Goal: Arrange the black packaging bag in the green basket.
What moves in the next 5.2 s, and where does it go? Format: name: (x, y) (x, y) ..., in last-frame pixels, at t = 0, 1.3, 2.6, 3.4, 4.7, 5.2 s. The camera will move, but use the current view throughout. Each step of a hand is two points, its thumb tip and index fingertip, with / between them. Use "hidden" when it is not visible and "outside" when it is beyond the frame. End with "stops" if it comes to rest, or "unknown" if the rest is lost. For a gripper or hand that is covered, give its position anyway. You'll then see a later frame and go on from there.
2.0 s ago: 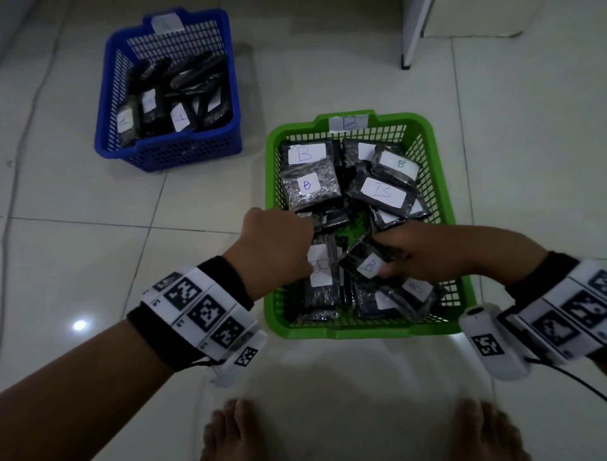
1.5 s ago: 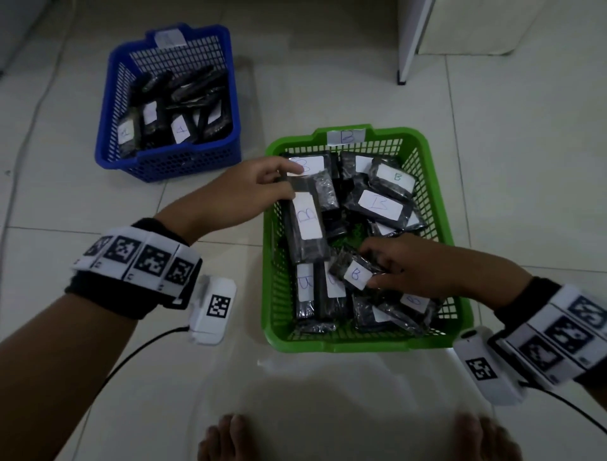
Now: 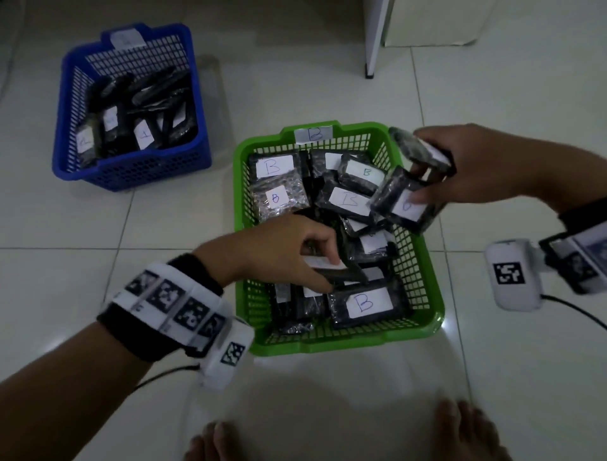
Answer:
long black bag labeled B: (332, 269) (311, 280) (309, 280) (300, 284) (303, 284) (306, 286)
long black bag labeled B: (282, 297) hidden (279, 289) (264, 244) (335, 241) (348, 244)
small black bag labeled B: (406, 202) (364, 273) (347, 295) (337, 288) (377, 296) (377, 296)
left hand: (331, 289)/(334, 266) (308, 300)/(307, 250) (292, 265)/(281, 241) (252, 201)/(265, 206) (314, 202)/(315, 205) (327, 291)/(326, 246)
right hand: (410, 202)/(403, 168) (375, 297)/(334, 266) (366, 304)/(307, 291) (361, 305)/(303, 300) (331, 254)/(325, 227) (343, 244)/(340, 226)

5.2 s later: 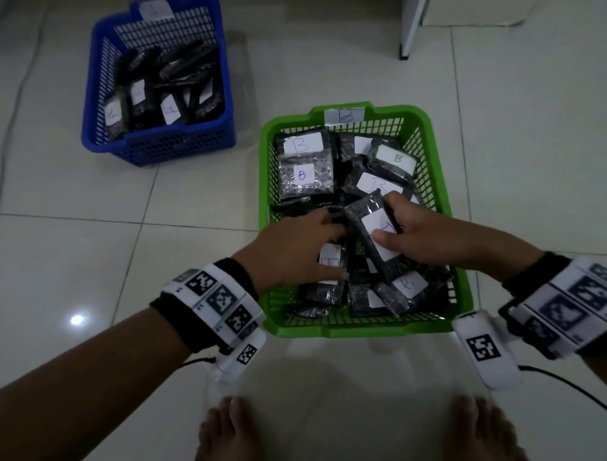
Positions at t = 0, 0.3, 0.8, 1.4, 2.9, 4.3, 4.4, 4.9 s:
long black bag labeled B: (329, 271) (334, 273) (325, 264) (325, 264) (325, 264) (303, 282) (309, 282) (329, 281)
long black bag labeled B: (377, 231) (377, 232) (375, 234) (378, 234) (420, 183) (377, 242) (378, 241) (393, 234)
small square black bag labeled B: hidden hidden hidden (311, 267) (323, 148) (310, 145) stops
left hand: (350, 278)/(350, 233) (352, 299)/(347, 247) (320, 320)/(306, 301) (316, 239)/(306, 248) (309, 125)/(315, 116) (308, 270)/(320, 258) (311, 270)/(321, 260) (330, 278)/(335, 243)
right hand: (370, 231)/(367, 212) (370, 229)/(368, 213) (366, 230)/(364, 213) (363, 228)/(355, 228) (399, 203)/(405, 192) (381, 297)/(376, 254) (381, 297)/(376, 253) (392, 285)/(389, 241)

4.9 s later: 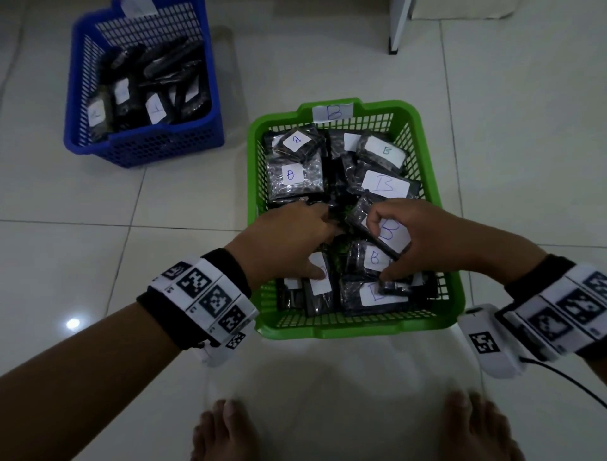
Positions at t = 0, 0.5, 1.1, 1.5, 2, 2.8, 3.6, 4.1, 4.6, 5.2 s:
long black bag labeled B: (383, 231) (382, 232) (381, 232) (376, 236) (368, 211) hidden (378, 209) hidden hidden hidden
small black bag labeled B: (373, 259) (373, 259) (373, 259) (373, 259) (373, 259) (343, 230) (325, 279) (303, 210) (293, 197) (309, 202)
small black bag labeled B: hidden hidden hidden (409, 274) (409, 274) (409, 274) (409, 274) (409, 274) (409, 274) (393, 238)
long black bag labeled B: (290, 288) (291, 286) (293, 279) (292, 277) (295, 267) (296, 281) stops
left hand: (322, 277)/(327, 241) (300, 282)/(290, 243) (298, 285)/(294, 239) (319, 221)/(321, 211) (301, 229)/(305, 229) (354, 235)/(351, 211) (332, 263)/(329, 249) (301, 176)/(320, 182) (288, 164)/(308, 166) (302, 166)/(318, 164)
right hand: (383, 283)/(379, 238) (383, 281)/(379, 239) (383, 282)/(377, 242) (365, 238)/(354, 237) (375, 235)/(380, 222) (347, 242)/(356, 229) (406, 217)/(394, 213) (381, 227)/(372, 166) (299, 294)/(313, 240) (378, 258)/(381, 226)

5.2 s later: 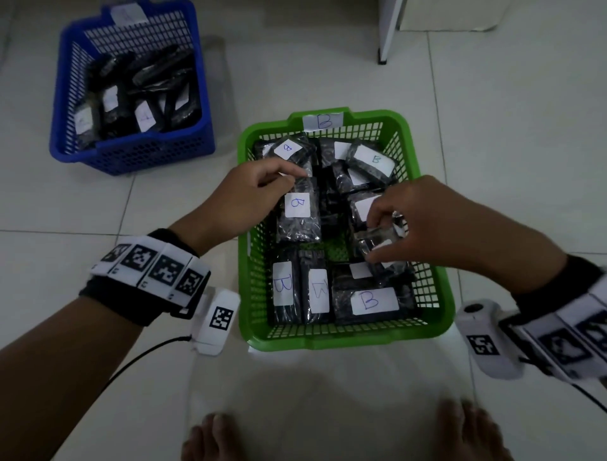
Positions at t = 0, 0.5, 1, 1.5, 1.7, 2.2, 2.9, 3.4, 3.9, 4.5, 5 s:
small black bag labeled B: (299, 211) (308, 253) (354, 281) (378, 276) (390, 293) (384, 298) stops
small square black bag labeled B: (289, 151) (289, 151) (289, 151) (289, 151) (289, 151) (289, 151) (307, 157) (356, 181) (388, 188) (367, 231) (339, 232)
small black bag labeled B: (382, 247) (376, 257) (390, 206) (390, 200) (383, 207) (355, 220) (250, 171) (323, 234) (318, 232) stops
long black bag with small B label: (308, 225) (308, 225) (308, 225) (308, 225) (308, 225) (308, 225) (308, 225) (316, 222) (323, 218) (302, 195) (282, 154)
left hand: (292, 175)/(309, 173) (332, 230)/(340, 222) (355, 269)/(373, 255) (375, 297)/(384, 264) (394, 318)/(404, 292) (355, 214)/(356, 182) (238, 164)/(243, 149) (326, 241)/(326, 216) (316, 216)/(324, 212) (293, 208)/(292, 194) (279, 170)/(264, 160)
right hand: (368, 267)/(371, 235) (379, 296)/(359, 235) (405, 216)/(406, 200) (397, 201)/(400, 196) (391, 204)/(392, 200) (365, 214)/(357, 203) (295, 173)/(300, 155) (371, 209)/(354, 153) (398, 210)/(373, 174) (371, 265)/(340, 242) (341, 253)/(328, 231)

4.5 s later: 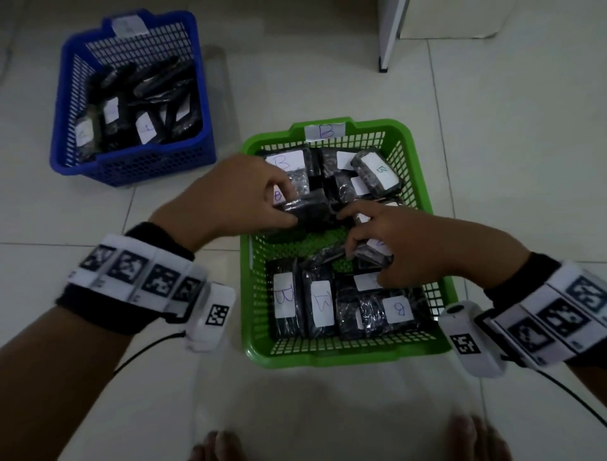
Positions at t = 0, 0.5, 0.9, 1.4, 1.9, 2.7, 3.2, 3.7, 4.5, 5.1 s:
small square black bag labeled B: (372, 243) (343, 243) (341, 241) (340, 253) (363, 226) hidden hidden hidden (333, 252) (333, 252)
small black bag labeled B: (325, 255) (325, 255) (325, 255) (325, 255) (325, 255) (295, 247) (279, 243) (278, 237) (285, 243) (285, 243)
long black bag with small B label: (305, 207) (284, 167) (279, 176) (281, 177) (284, 172) (271, 159) (272, 148) (267, 140) (291, 197) (320, 300)
left hand: (296, 221)/(294, 206) (282, 183)/(266, 173) (280, 178)/(265, 174) (282, 178)/(270, 173) (290, 182)/(286, 173) (255, 157)/(267, 157) (262, 155)/(265, 146) (256, 147)/(258, 138) (287, 197)/(297, 172) (320, 302)/(330, 281)
right hand: (376, 278)/(344, 255) (345, 266)/(332, 243) (342, 263)/(339, 250) (347, 274)/(325, 236) (350, 261)/(342, 214) (288, 240)/(274, 213) (273, 242)/(287, 239) (291, 236)/(294, 223) (381, 186)/(371, 182) (384, 248)/(375, 236)

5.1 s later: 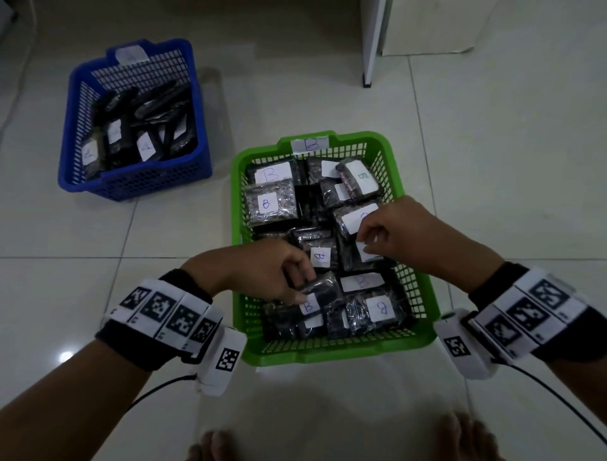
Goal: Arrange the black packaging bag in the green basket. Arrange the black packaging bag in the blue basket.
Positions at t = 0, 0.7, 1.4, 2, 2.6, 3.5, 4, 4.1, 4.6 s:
green plastic basket: (334, 249) (334, 249) (334, 249) (334, 249) (334, 249) (334, 249) (318, 212) (312, 184) (275, 76)
black bag with green B label: (358, 179) (358, 175) (315, 257) (315, 268) stops
silvery bubble-wrapped black bag: (270, 202) (270, 202) (277, 200) (275, 201) (288, 203) (221, 36) stops
black bag with wide B label: (358, 219) (358, 219) (358, 221) (359, 222) (366, 247) (365, 259) (249, 48) stops
long black bag with small B label: (306, 301) (305, 324) stops
left hand: (306, 302)/(316, 283) (321, 247)/(324, 244) (273, 187)/(270, 176) (283, 214)/(276, 189) (306, 229)/(290, 190) (233, 223)/(243, 185) (239, 179)/(243, 154) (238, 173)/(243, 151) (197, 172)/(184, 139)
right hand: (366, 251)/(358, 240) (352, 188)/(369, 165) (321, 272)/(312, 248) (367, 249)/(358, 218) (374, 274)/(362, 235) (399, 255)/(388, 247) (340, 310)/(321, 307) (343, 280)/(322, 273) (289, 135)/(291, 139)

